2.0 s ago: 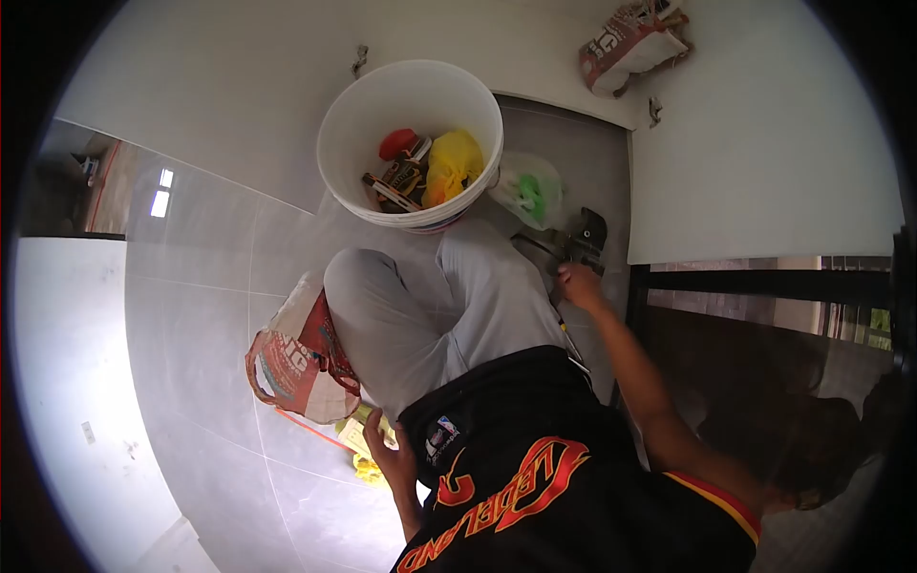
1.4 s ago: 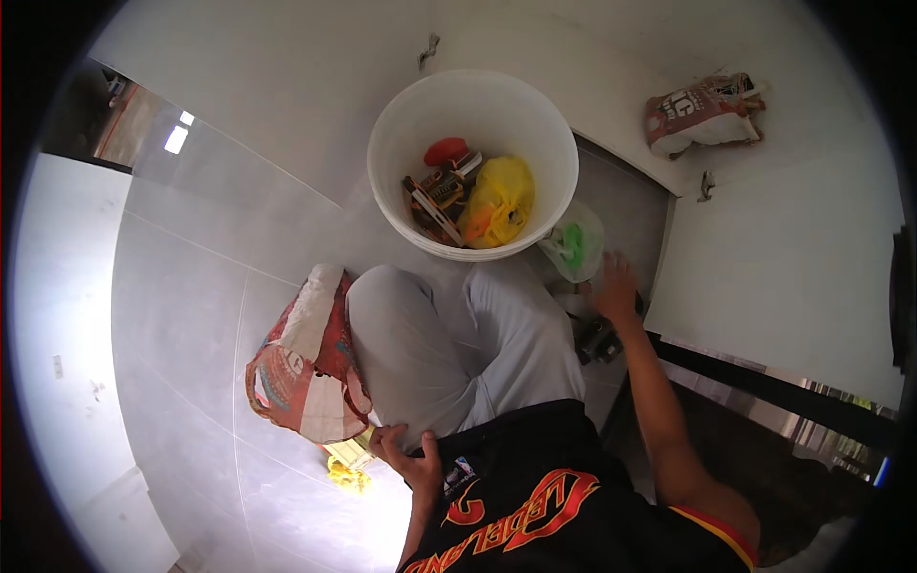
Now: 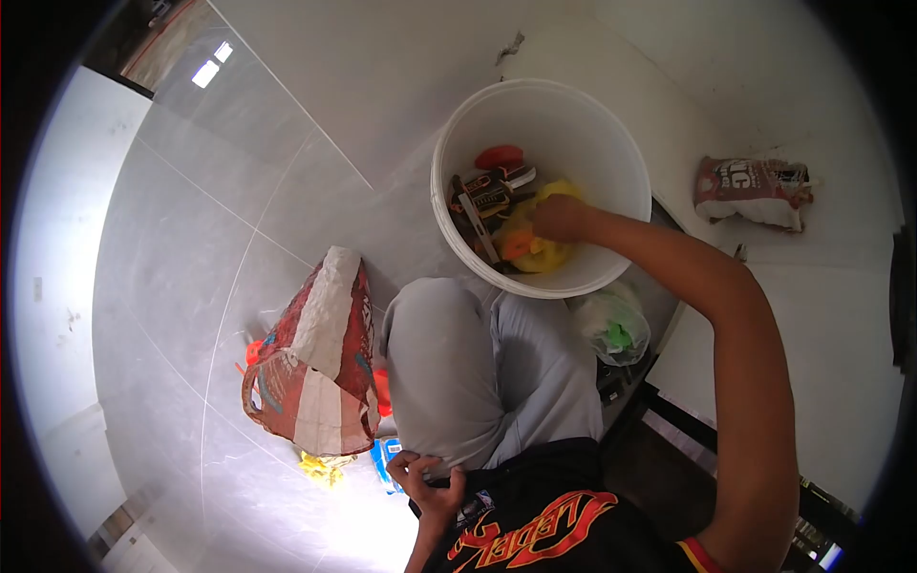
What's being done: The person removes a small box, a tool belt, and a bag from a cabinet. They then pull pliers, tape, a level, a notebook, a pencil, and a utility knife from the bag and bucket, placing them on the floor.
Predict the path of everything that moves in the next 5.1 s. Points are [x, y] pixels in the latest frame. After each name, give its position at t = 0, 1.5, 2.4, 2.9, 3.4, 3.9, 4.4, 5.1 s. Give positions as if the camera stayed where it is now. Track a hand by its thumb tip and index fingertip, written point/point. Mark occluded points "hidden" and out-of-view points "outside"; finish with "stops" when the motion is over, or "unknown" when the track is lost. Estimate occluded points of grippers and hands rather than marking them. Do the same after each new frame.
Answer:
yellow plastic bag: [542, 236] [662, 258] [642, 271] [638, 278] stops
yellow spirit level: [476, 222] [476, 222] [476, 222] [481, 222] [510, 201] [652, 384] [688, 365] [540, 466]
left hand: [455, 465]/[433, 460] [440, 458]/[418, 455] [445, 455]/[421, 453] [457, 462]/[435, 459] [450, 451]/[430, 440] [672, 401]/[664, 330] [526, 436]/[528, 405] [541, 492]/[507, 464]
right hand: [554, 231]/[547, 227] [680, 259]/[685, 253] [649, 284]/[653, 262] [476, 200]/[485, 188] [519, 184]/[510, 160] [704, 341]/[700, 329] [778, 317]/[762, 314] [576, 455]/[572, 448]

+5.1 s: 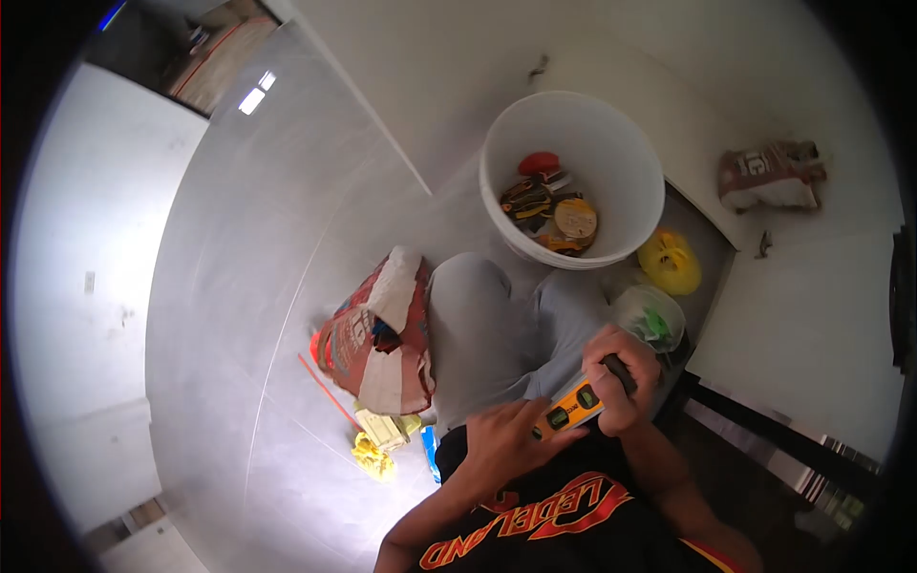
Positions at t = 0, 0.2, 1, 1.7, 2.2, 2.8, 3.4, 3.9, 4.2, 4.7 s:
yellow spirit level: [576, 405] [589, 412] [313, 408] hidden hidden hidden hidden hidden hidden hidden
left hand: [577, 429]/[547, 401] [573, 443]/[530, 425] [325, 411]/[324, 431] [314, 448]/[320, 465] [508, 412]/[499, 413] [502, 402]/[494, 404] stops
right hand: [599, 367]/[596, 362] [607, 374]/[605, 368] [635, 276]/[636, 264] [552, 220]/[545, 214] [519, 239]/[518, 239] [534, 227]/[533, 223] [582, 228]/[567, 228] [581, 204]/[567, 204] [575, 218]/[568, 216] [559, 247]/[553, 235]

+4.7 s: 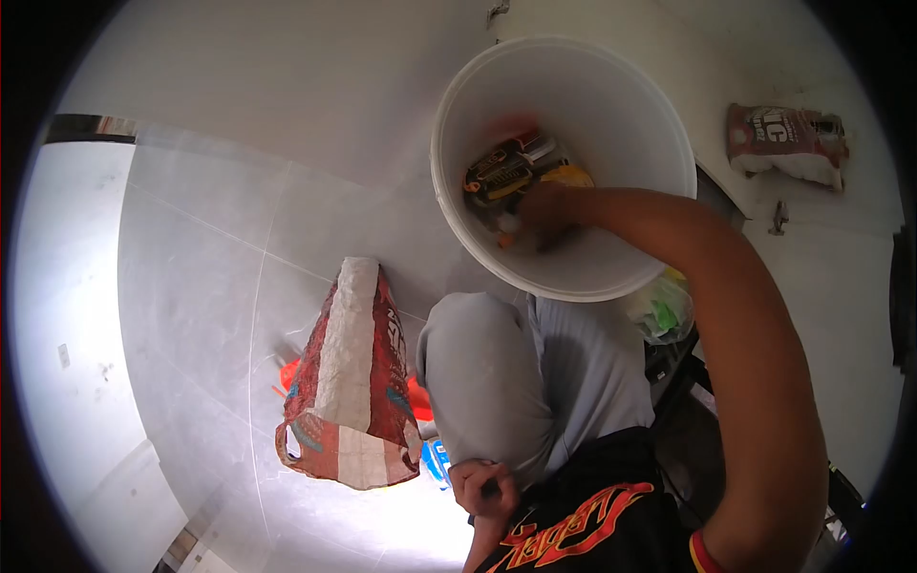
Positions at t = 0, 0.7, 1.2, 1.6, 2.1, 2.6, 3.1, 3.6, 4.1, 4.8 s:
small translucent plastic box: hidden [582, 217] [552, 424] [555, 468] [553, 504] [573, 512] [573, 488] [571, 488] [581, 445] [594, 413]
left hand: [497, 464]/[495, 466] [458, 446]/[454, 447] [554, 462]/[543, 404] [545, 490]/[546, 433] [534, 526]/[555, 475] [548, 535]/[578, 494] [557, 492]/[534, 471] [553, 488]/[559, 481] [563, 445]/[563, 428] [582, 415]/[587, 403]
right hand: [549, 238]/[539, 222] [589, 230]/[569, 189] [559, 471]/[547, 403] [565, 500]/[575, 436] [571, 522]/[575, 490] [586, 522]/[594, 468] [566, 506]/[561, 474] [562, 491]/[568, 468] [567, 452]/[590, 432] [586, 413]/[594, 402]

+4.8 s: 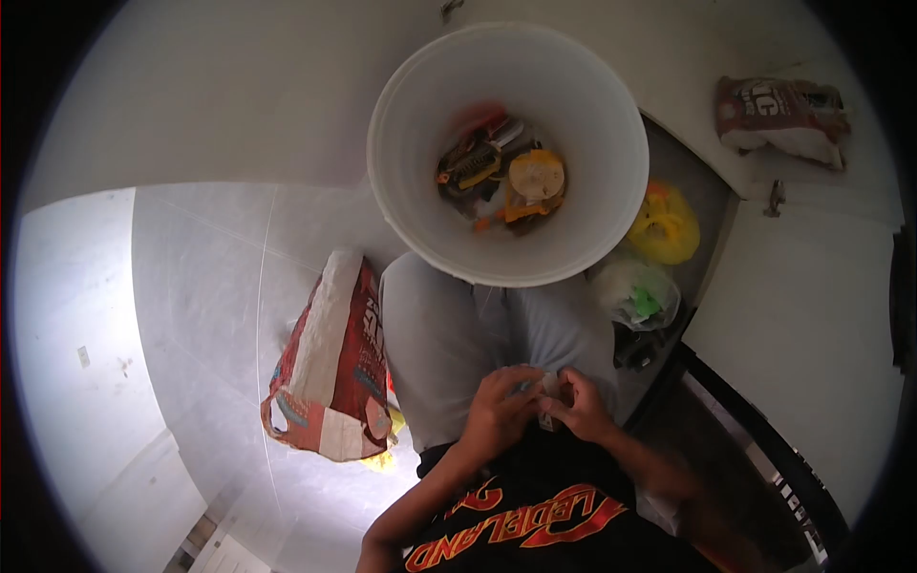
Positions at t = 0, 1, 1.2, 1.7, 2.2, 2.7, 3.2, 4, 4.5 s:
small translucent plastic box: [547, 400] [561, 354] [563, 355] [563, 352] [563, 354] [562, 354] [561, 355] [551, 199] [533, 195]
yellow tool with round pad: [536, 176] [554, 177] [529, 202] [520, 196] [520, 196] [520, 196] [550, 164] [511, 149] [511, 149]
left hand: [535, 401]/[536, 390] [542, 205]/[545, 167] [547, 195]/[539, 180] [547, 172]/[555, 166] [511, 192]/[517, 171] [511, 193]/[512, 172] [547, 156]/[535, 140] [380, 152]/[359, 147] [377, 163]/[363, 155]
right hand: [541, 400]/[552, 389] [556, 362]/[560, 351] stops

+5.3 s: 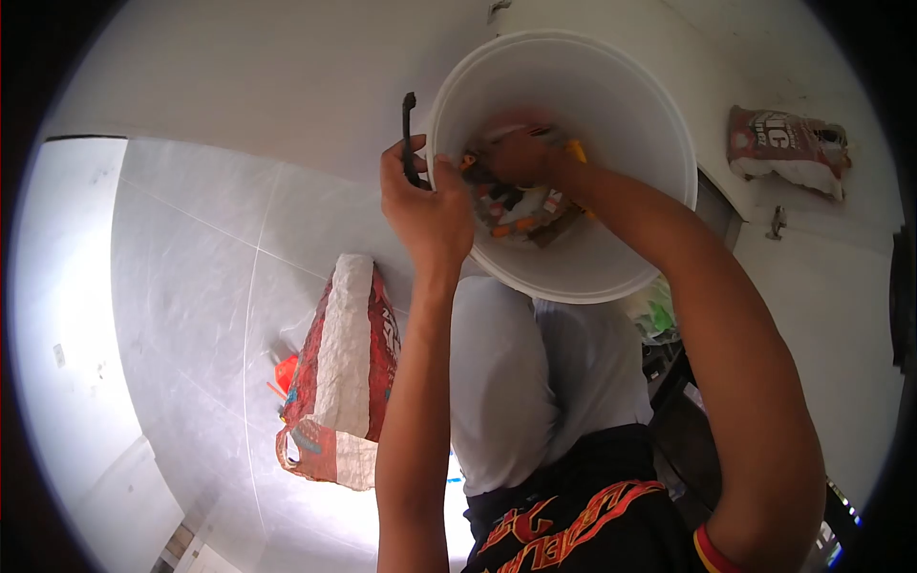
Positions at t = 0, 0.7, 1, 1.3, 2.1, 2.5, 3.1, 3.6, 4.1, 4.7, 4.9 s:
thin black metal tool: [408, 143] [407, 142] [407, 144] [407, 143] [407, 144] [408, 144] [409, 139] [477, 413] [468, 476] [492, 411] [508, 406]
round grinder cutting disc: hidden hidden hidden hidden hidden hidden [594, 186] [640, 424] [582, 474] [525, 135] [511, 146]
left hand: [442, 153]/[424, 142] [445, 152]/[428, 142] [444, 154]/[427, 143] [444, 153]/[428, 142] [444, 154]/[427, 143] [443, 153]/[429, 143] [443, 153]/[423, 138] [513, 399]/[526, 382] [517, 478]/[520, 455] [477, 408]/[497, 385] [498, 412]/[517, 387]
right hand: [500, 163]/[492, 152] [503, 214]/[501, 205] [506, 222]/[501, 204] [519, 235]/[511, 219] [497, 219]/[499, 208] [493, 199]/[495, 196] [638, 166]/[649, 178] [705, 418]/[697, 409] [631, 489]/[640, 480] [553, 121]/[561, 120] [515, 124]/[518, 123]

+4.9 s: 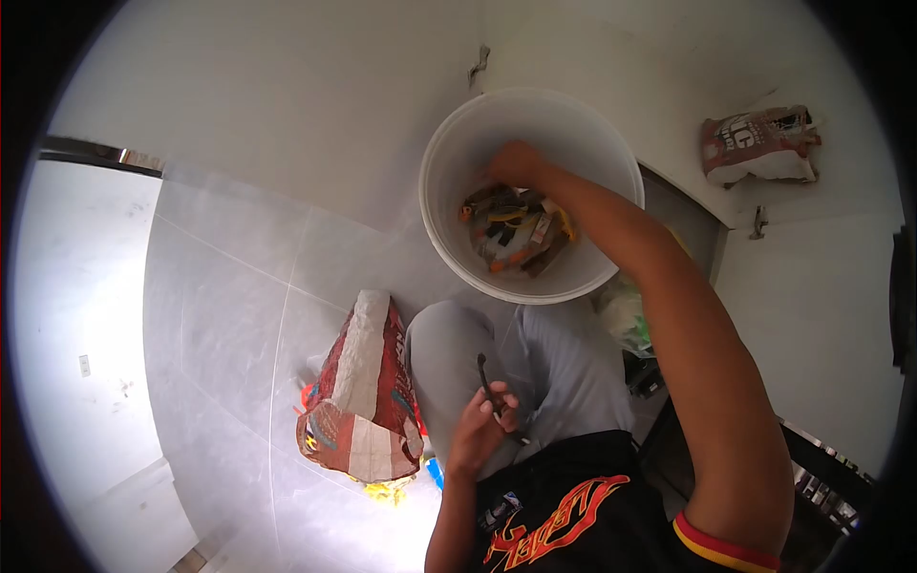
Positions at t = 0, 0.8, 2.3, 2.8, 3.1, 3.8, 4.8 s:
thin black metal tool: [493, 398] [485, 386] [479, 397] [494, 407] [488, 384] [480, 333] [405, 502]
left hand: [483, 402]/[501, 383] [476, 391]/[491, 367] [490, 400]/[488, 388] [457, 392]/[490, 394] [455, 379]/[491, 360] [475, 400]/[482, 369] [411, 506]/[409, 506]
right hand: [495, 171]/[498, 170] [584, 398]/[585, 387] [513, 436]/[540, 423] [538, 440]/[553, 427] [535, 425]/[551, 418] [501, 359]/[516, 360] [486, 481]/[486, 474]

